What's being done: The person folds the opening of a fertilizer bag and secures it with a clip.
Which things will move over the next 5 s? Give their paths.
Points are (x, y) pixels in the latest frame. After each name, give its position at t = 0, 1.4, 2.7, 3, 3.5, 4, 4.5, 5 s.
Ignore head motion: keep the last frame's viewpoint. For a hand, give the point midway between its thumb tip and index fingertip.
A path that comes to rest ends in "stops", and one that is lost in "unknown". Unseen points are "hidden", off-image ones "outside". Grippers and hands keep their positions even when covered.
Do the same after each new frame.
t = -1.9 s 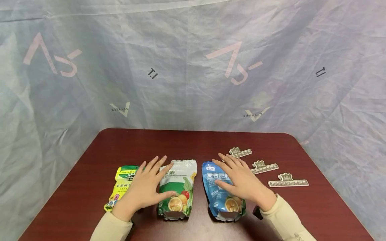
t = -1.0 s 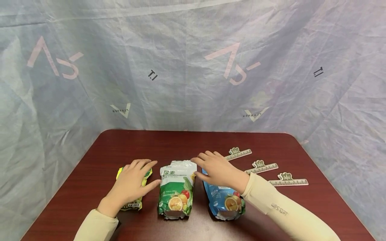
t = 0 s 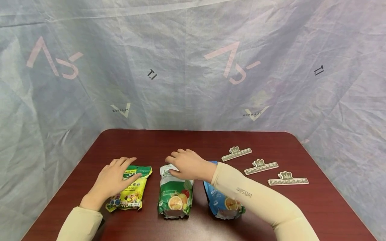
left hand: (138, 168) (128, 171) (127, 168) (127, 168) (125, 169) stops
right hand: (168, 167) (148, 172) (144, 168) (148, 171) (144, 170) (142, 168) stops

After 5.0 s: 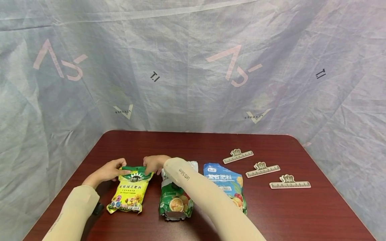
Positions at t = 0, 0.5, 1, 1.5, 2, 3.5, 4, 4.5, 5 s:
yellow and green fertilizer bag: (130, 189) (130, 190) (130, 190) (131, 191) (131, 191) (137, 183) (140, 180) (140, 178) (139, 177)
right hand: (142, 171) (144, 171) (144, 172) (143, 172) (145, 172) (147, 166) (150, 163) stops

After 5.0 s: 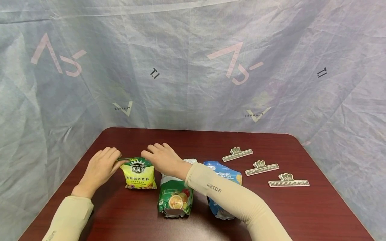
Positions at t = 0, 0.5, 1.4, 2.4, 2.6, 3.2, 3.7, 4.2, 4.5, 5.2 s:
right hand: (148, 158) (146, 159) (143, 163) (142, 163) (142, 163) (143, 163) (141, 165) (142, 169) (142, 171) (146, 174)

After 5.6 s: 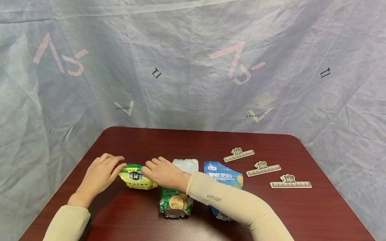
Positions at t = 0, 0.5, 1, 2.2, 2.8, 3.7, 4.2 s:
left hand: (124, 163) (125, 165) (132, 170) (126, 172) stops
right hand: (147, 174) (148, 172) (148, 172) (148, 173) (149, 174) (148, 173) (157, 166)

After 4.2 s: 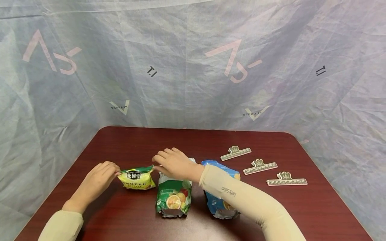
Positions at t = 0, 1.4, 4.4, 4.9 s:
right hand: (154, 166) (205, 149) (229, 153) (230, 153)

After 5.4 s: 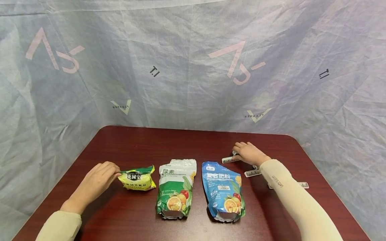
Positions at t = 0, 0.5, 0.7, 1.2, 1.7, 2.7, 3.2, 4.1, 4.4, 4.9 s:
white piano-key clip: (235, 157) (235, 158) (234, 158) (231, 157) (225, 158) (204, 162) (190, 166) (172, 167) (166, 167) (154, 172)

